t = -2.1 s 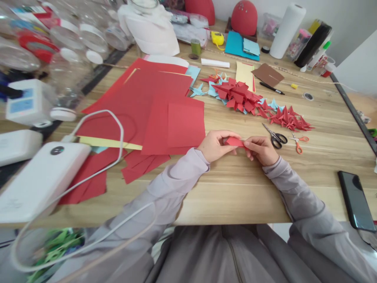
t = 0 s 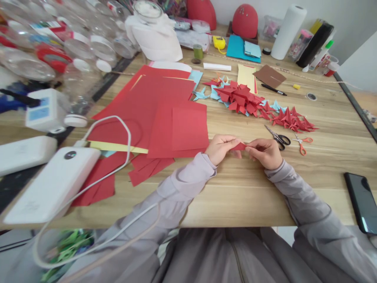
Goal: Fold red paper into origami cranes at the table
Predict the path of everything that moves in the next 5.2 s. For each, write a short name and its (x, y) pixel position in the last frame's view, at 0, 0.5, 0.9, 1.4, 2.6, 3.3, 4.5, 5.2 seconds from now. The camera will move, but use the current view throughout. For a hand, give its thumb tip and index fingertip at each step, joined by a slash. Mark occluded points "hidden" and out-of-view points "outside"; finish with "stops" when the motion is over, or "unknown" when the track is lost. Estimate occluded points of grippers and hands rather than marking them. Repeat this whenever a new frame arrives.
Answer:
small folded red origami paper: (239, 147) (240, 145) (238, 146) (238, 147) (234, 133) (239, 123) (240, 128) (248, 131)
left hand: (244, 139)/(245, 147) (244, 138)/(243, 145) (247, 148)/(244, 148) (245, 148)/(242, 153) (242, 137)/(238, 131) (243, 130)/(242, 127) (238, 122)/(239, 129) (247, 131)/(243, 128)
right hand: (245, 149)/(245, 150) (246, 146)/(247, 150) (242, 151)/(244, 154) (243, 152)/(242, 156) (245, 138)/(244, 143) (251, 130)/(244, 135) (257, 130)/(249, 142) (249, 136)/(249, 127)

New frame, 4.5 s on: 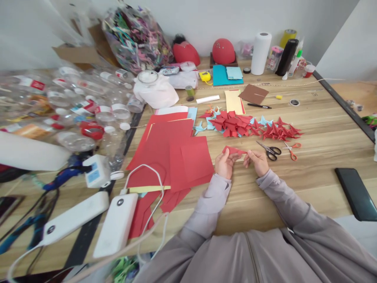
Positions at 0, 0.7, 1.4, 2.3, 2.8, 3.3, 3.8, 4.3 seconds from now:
small folded red origami paper: (234, 152) (241, 152) stops
left hand: (231, 149)/(234, 152) (240, 153)/(237, 150) (244, 160)/(243, 155) stops
right hand: (248, 151)/(245, 160) (243, 156)/(242, 148) (244, 155)/(244, 150) (242, 157)/(244, 153) (241, 158)/(244, 154) (241, 160)/(243, 154) (242, 157)/(244, 155) (241, 157)/(245, 155)

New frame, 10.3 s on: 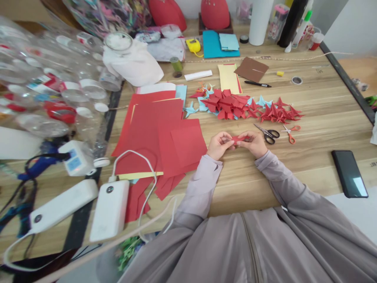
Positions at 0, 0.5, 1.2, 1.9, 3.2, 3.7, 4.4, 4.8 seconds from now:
left hand: (237, 141)/(231, 139) (235, 139)/(232, 138) (238, 143)/(235, 141) (234, 143)/(238, 141) (234, 139)/(231, 126) (234, 138)/(234, 134) stops
right hand: (236, 145)/(238, 139) (237, 143)/(238, 138) (237, 144)/(238, 138) (239, 139)/(239, 134) (242, 137)/(241, 135) (237, 146)/(236, 139) (236, 142)/(235, 141) (236, 142)/(237, 140)

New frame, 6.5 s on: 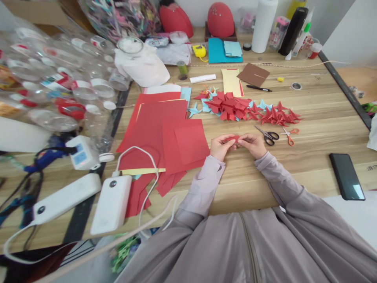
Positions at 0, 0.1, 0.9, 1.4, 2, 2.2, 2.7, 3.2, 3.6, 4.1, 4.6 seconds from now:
right hand: (238, 142)/(238, 141) (238, 142)/(238, 141) (236, 146)/(237, 143) (238, 140)/(238, 141) (238, 139)/(239, 141) (239, 139)/(239, 141) (239, 139)/(242, 137) (241, 135)/(242, 143) (239, 137)/(240, 143) stops

